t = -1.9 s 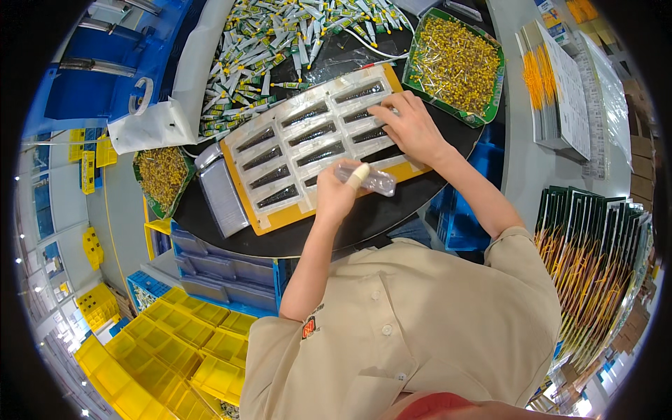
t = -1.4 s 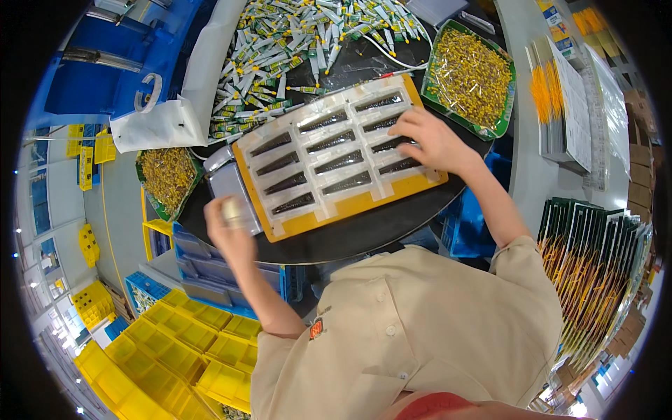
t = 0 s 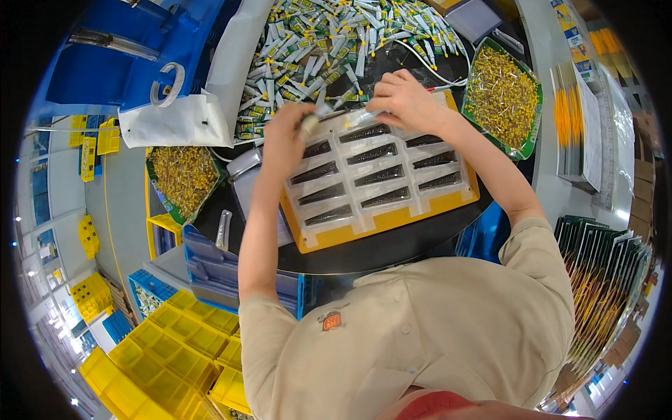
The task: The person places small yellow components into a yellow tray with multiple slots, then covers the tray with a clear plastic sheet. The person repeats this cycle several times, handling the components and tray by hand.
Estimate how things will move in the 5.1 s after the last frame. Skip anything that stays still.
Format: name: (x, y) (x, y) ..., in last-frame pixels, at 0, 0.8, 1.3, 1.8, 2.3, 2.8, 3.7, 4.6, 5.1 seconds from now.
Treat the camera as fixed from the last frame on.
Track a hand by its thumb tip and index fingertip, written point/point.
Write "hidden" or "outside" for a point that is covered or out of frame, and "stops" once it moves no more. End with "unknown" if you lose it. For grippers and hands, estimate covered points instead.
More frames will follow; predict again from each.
glue tube with yellow cap: (360, 119) (356, 123) (353, 125) (359, 135) (366, 133) stops
glue tube with yellow cap: hidden (300, 141) (307, 167) (307, 167) (316, 148) (313, 149) (307, 152) stops
glue tube with yellow cap: (320, 110) (319, 195) (336, 214) (334, 215) stops
glue tube with yellow cap: hidden hidden hidden hidden hidden hidden hidden (397, 42) (440, 179)
glue tube with yellow cap: hidden hidden hidden hidden hidden hidden hidden (341, 37) (399, 167)
left hand: (313, 121)/(313, 109) (318, 197)/(310, 171) (337, 217)/(339, 209) (333, 203)/(338, 190) (317, 160)/(313, 137) (325, 125)/(323, 109) (379, 176)/(379, 156) (346, 53)/(341, 39) (380, 169)/(385, 159)
right hand: (377, 119)/(373, 110) (318, 139)/(313, 132) (335, 176)/(328, 171) (379, 131)/(367, 126) (340, 76)/(336, 69) (401, 91)/(393, 86) (421, 43)/(423, 39) (399, 50)/(409, 39) (461, 183)/(456, 178)

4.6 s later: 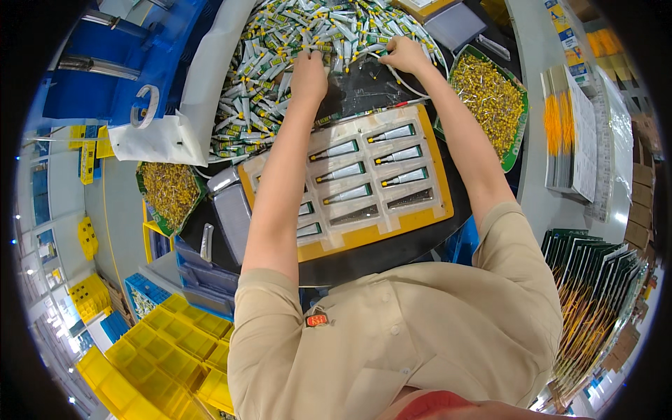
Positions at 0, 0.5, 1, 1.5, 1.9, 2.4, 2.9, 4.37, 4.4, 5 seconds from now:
glue tube with yellow cap: (376, 52) (412, 197) stops
glue tube with yellow cap: (313, 52) (357, 185) (361, 209) (358, 213) stops
left hand: (322, 67)/(317, 52) (349, 188)/(353, 178) (354, 210)/(362, 197) (400, 215)/(417, 190) (441, 126)/(453, 102) (449, 99)/(456, 80) (468, 120)/(472, 107) (451, 171)/(461, 153) (451, 171)/(461, 153) (474, 116)/(486, 102)
right hand: (378, 61)/(389, 48) (435, 199)/(428, 195) (468, 136)/(452, 115) (468, 138)/(457, 121) (475, 119)/(471, 109) (471, 126)/(469, 111) (496, 125)/(494, 103) (480, 143)/(479, 135) (481, 143)/(480, 135) (502, 123)/(504, 111)

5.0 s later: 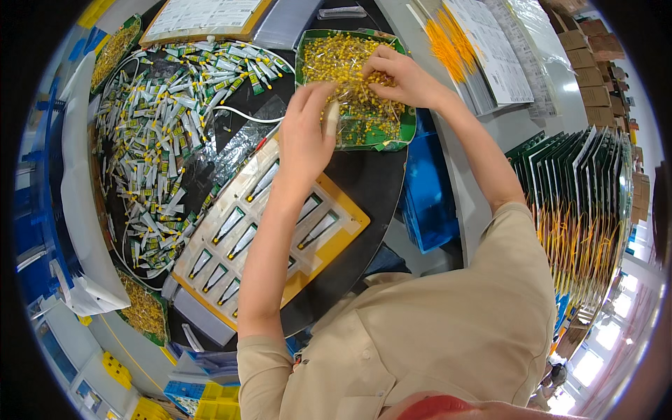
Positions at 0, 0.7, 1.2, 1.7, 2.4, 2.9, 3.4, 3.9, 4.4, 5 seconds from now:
left hand: (331, 107)/(335, 85) (382, 83)/(370, 48) (355, 103)/(349, 81) (240, 266)/(240, 255) (197, 263)/(191, 254) (246, 238)/(245, 231) (263, 280)/(260, 271) (251, 301)/(244, 295) (229, 292)/(215, 279) (233, 252)/(221, 241)
right hand: (375, 88)/(370, 75) (374, 77)/(368, 70) (354, 85)/(350, 80) (249, 256)/(242, 252) (268, 199)/(263, 198) (303, 181)/(293, 178) (267, 276)/(257, 271) (224, 265)/(218, 263) (260, 263)/(251, 263) (307, 245)/(293, 244)

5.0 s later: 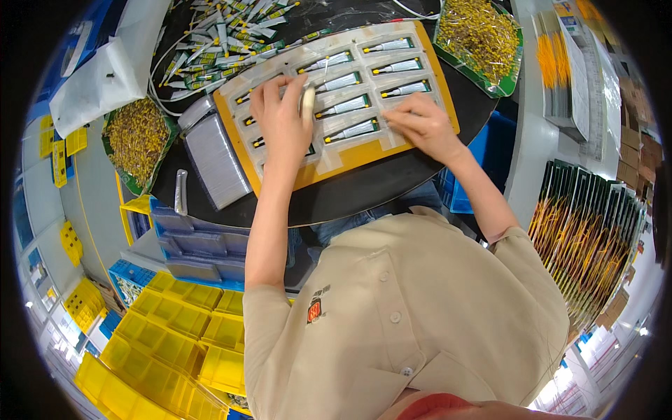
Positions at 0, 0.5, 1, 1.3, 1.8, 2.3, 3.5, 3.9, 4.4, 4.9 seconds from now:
yellow slotted tray: (336, 105) (336, 105) (336, 105) (336, 105) (336, 105) (336, 105) (330, 107) (251, 133) (151, 116) hidden
yellow slotted tray: hidden hidden hidden hidden hidden hidden hidden outside (406, 54) (333, 103)
green box of yellow pins: (479, 40) (479, 40) (479, 40) (479, 40) (479, 40) (479, 40) (479, 40) (436, 124) (234, 202) (141, 148)
green box of yellow pins: hidden hidden hidden hidden hidden hidden hidden hidden outside (479, 26)
white printed backing card: hidden hidden hidden hidden (572, 58) (596, 51) (336, 128) (248, 145) (132, 127) hidden
white printed backing card: hidden hidden hidden hidden hidden hidden hidden outside (431, 58) (334, 125)
small stack of clear blisters: (182, 192) (182, 192) (182, 192) (182, 192) (182, 192) (182, 192) (182, 192) (122, 139) hidden hidden
round black turntable: (304, 23) (304, 23) (304, 23) (304, 23) (304, 23) (304, 23) (310, 22) (319, 32) (287, 48) (296, 21)
left hand: (308, 96)/(305, 77) (324, 65)/(322, 57) (308, 73)/(307, 58) (303, 65)/(303, 47) (122, 132)/(125, 126) (161, 142)/(137, 136) (306, 120)/(294, 87) (241, 96)/(223, 68) (349, 235)/(350, 223) (219, 211)/(226, 207)
right hand: (393, 124)/(385, 113) (392, 86)/(388, 77) (341, 59)/(345, 56) (372, 46)/(371, 38) (565, 77)/(564, 83) (605, 105)/(608, 91) (499, 84)/(490, 79) (436, 161)/(424, 168) (454, 55)/(454, 39) (377, 105)/(373, 74)

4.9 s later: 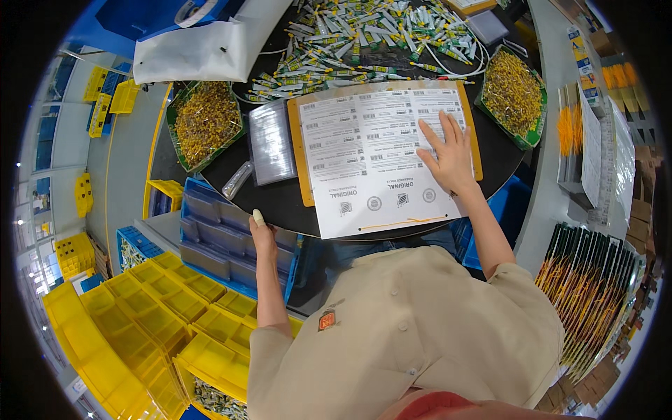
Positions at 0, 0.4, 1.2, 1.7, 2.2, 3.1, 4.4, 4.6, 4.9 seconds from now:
white printed backing card: (382, 160) (386, 161) (616, 308) hidden hidden hidden hidden hidden hidden
small stack of clear blisters: hidden hidden (277, 177) (373, 188) (306, 143) (316, 186) (369, 146) (381, 170) (392, 193)
left hand: (254, 210)/(261, 209) (342, 241)/(342, 227) (264, 179)/(263, 171) (379, 194)/(367, 161) (311, 134)/(303, 141) (318, 168)/(309, 179) (369, 135)/(358, 146) (381, 164)/(371, 169) (387, 182)/(379, 179)
right hand: (421, 151)/(422, 124) (337, 159)/(313, 163) (601, 364)/(597, 372) (392, 187)/(386, 176) (325, 141)/(329, 131) (333, 177)/(333, 166) (384, 141)/(379, 134) (393, 119)/(391, 108) (398, 136)/(397, 127)

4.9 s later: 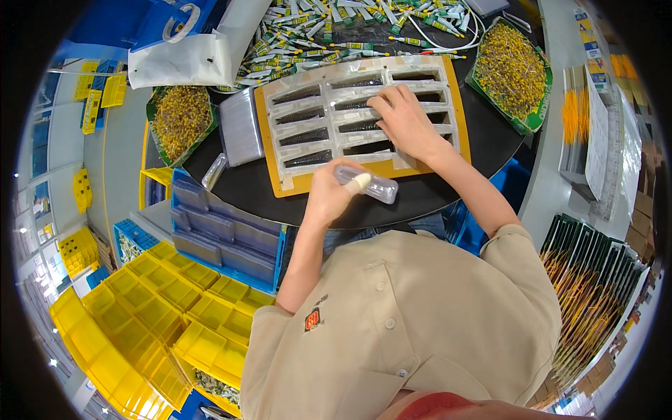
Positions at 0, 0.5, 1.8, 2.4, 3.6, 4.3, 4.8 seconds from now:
small stack of clear blisters: (366, 184) (385, 144) (433, 238) (247, 174) (232, 180) stops
glue tube with yellow cap: hidden hidden hidden hidden (306, 107) (289, 114) (289, 114)
glue tube with yellow cap: (411, 42) (411, 42) (411, 42) (395, 39) hidden hidden (413, 75)
left hand: (364, 170)/(357, 167) (376, 126)/(364, 136) (436, 221)/(433, 222) (244, 175)/(236, 173) (303, 119)/(309, 111) (263, 73)/(266, 67) (311, 171)/(320, 160)
right hand: (376, 120)/(374, 110) (392, 140)/(388, 130) (434, 143)/(435, 135) (399, 44)/(404, 39) (362, 46)/(360, 41) (315, 49)/(306, 44) (312, 136)/(309, 130)

